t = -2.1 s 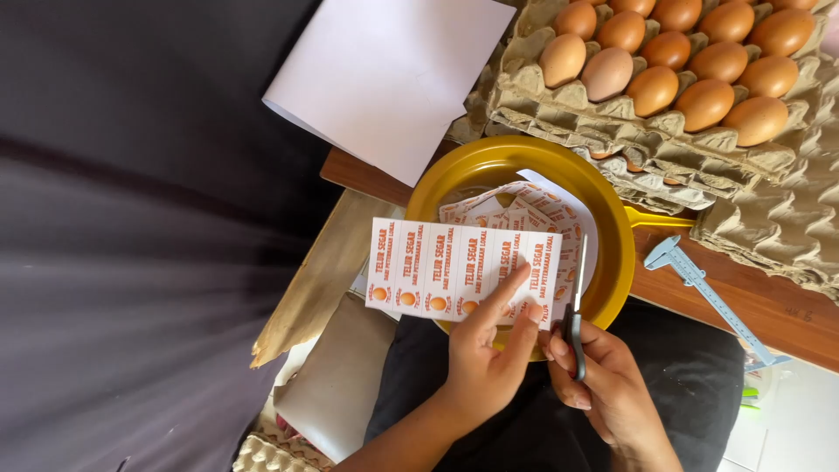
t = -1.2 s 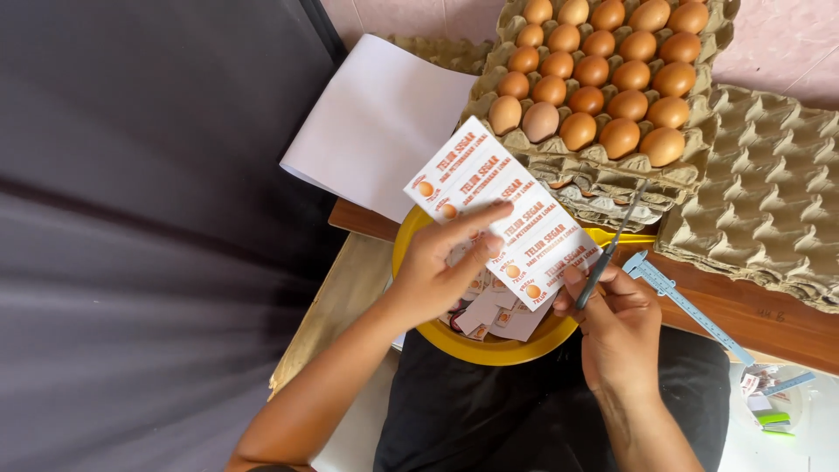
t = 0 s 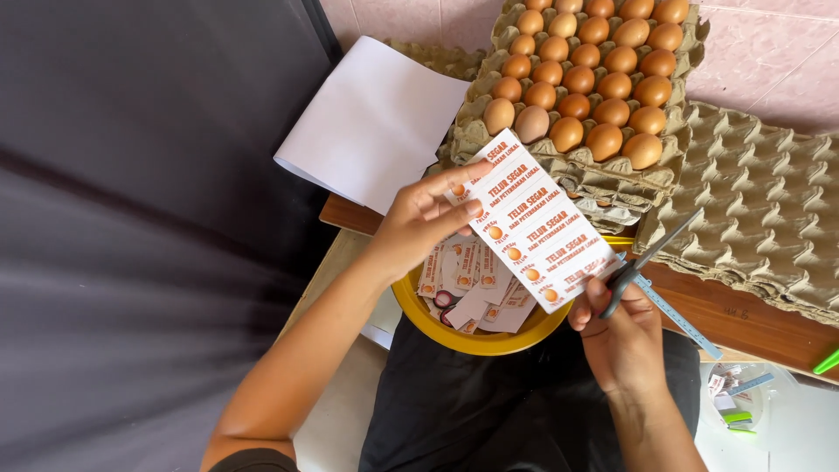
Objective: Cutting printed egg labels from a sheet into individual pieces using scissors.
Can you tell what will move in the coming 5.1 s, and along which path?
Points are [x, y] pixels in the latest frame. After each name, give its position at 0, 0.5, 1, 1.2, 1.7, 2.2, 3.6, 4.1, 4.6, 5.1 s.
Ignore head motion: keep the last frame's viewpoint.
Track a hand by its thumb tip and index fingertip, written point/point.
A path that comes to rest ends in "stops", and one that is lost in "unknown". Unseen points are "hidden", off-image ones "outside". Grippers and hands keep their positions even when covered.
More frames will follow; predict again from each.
printed egg label sheet: [532, 220] [514, 226] [481, 221] [475, 214] [466, 207] [476, 217] [477, 224] stops
black-handled scissors: [633, 267] [632, 240] [592, 271] [571, 297] [531, 321] [531, 304] stops
left hand: [479, 210]/[488, 167] [507, 297]/[513, 247] [503, 271]/[499, 233] [506, 264]/[494, 226] [508, 256]/[490, 220] [518, 269]/[501, 230] stops
right hand: [592, 288]/[592, 293] [593, 271]/[587, 263] [559, 299]/[549, 290] [540, 321]/[531, 323] [509, 348]/[504, 349] [514, 336]/[506, 339] [516, 335]/[510, 340] [515, 333]/[513, 345] stops

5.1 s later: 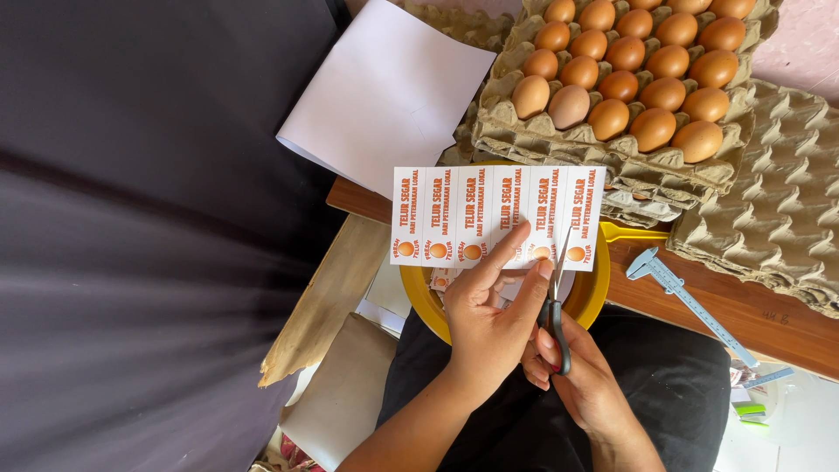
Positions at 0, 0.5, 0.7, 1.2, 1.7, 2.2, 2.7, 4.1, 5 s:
printed egg label sheet: [497, 218] [497, 218] [498, 219] [495, 220] [492, 219] [492, 222] [493, 222] [491, 223] [492, 236]

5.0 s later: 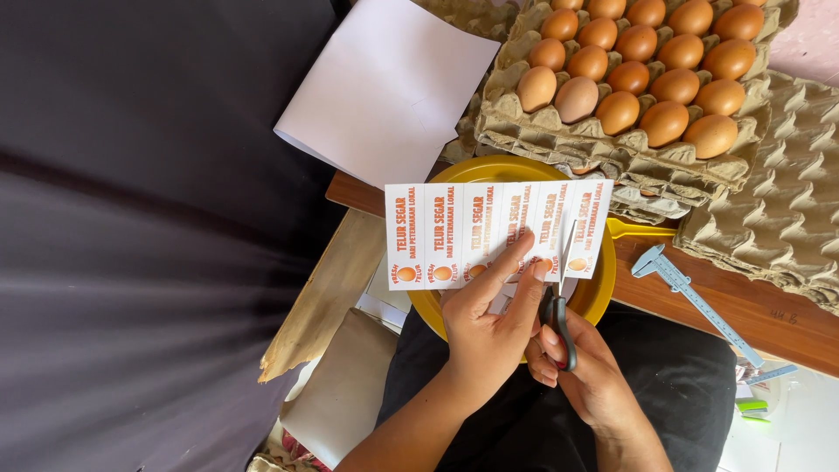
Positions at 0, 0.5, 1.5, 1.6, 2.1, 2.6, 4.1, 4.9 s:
printed egg label sheet: [496, 235] [504, 238] [510, 237] [511, 237] [510, 238] [510, 239] [510, 247] [508, 246]
left hand: [539, 266]/[528, 239] [546, 269]/[536, 243] [550, 268]/[541, 244] [552, 272]/[542, 245] [551, 274]/[542, 249] [551, 279]/[540, 252] stops
right hand: [543, 333]/[540, 342] [552, 335]/[529, 328] [557, 334]/[555, 345] [556, 334]/[547, 343] [556, 338]/[559, 351] [555, 340]/[541, 345] [555, 342]/[550, 353] [551, 339]/[542, 351]

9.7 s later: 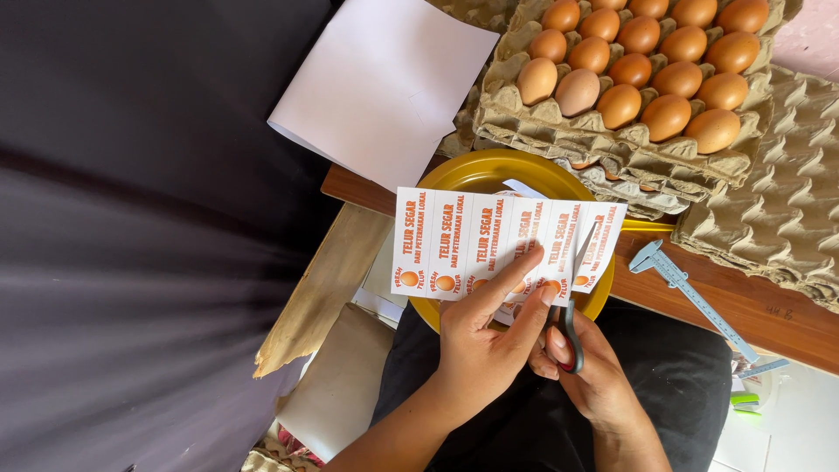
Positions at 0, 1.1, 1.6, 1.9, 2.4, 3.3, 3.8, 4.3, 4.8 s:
printed egg label sheet: [506, 248] [503, 252] [503, 255] [502, 254] [501, 254] [501, 257] stops
left hand: [548, 291]/[536, 255] [550, 295]/[533, 256] [548, 299]/[531, 258] [548, 301]/[530, 260] [547, 301]/[529, 260] [548, 302]/[532, 262] [546, 305]/[535, 271] stops
right hand: [551, 335]/[541, 346] [548, 334]/[539, 344] [545, 336]/[542, 351] [543, 337]/[545, 351] [541, 337]/[545, 351] [540, 336]/[542, 352] [544, 336]/[531, 343] [543, 334]/[525, 327] [547, 335]/[524, 326]

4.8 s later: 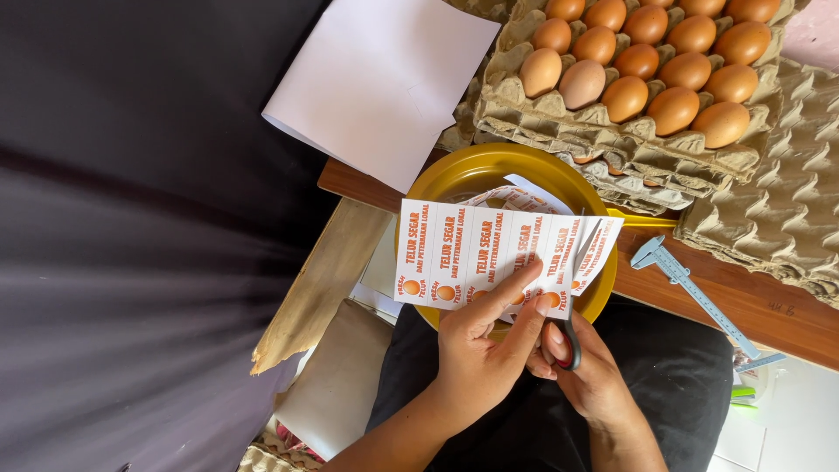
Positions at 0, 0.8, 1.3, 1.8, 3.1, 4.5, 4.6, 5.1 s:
right hand: [549, 333]/[526, 324] [550, 334]/[540, 342] [550, 335]/[533, 340] [546, 335]/[543, 351] [544, 332]/[542, 350] [538, 337]/[544, 353] [538, 338]/[547, 354] [537, 338]/[540, 354]

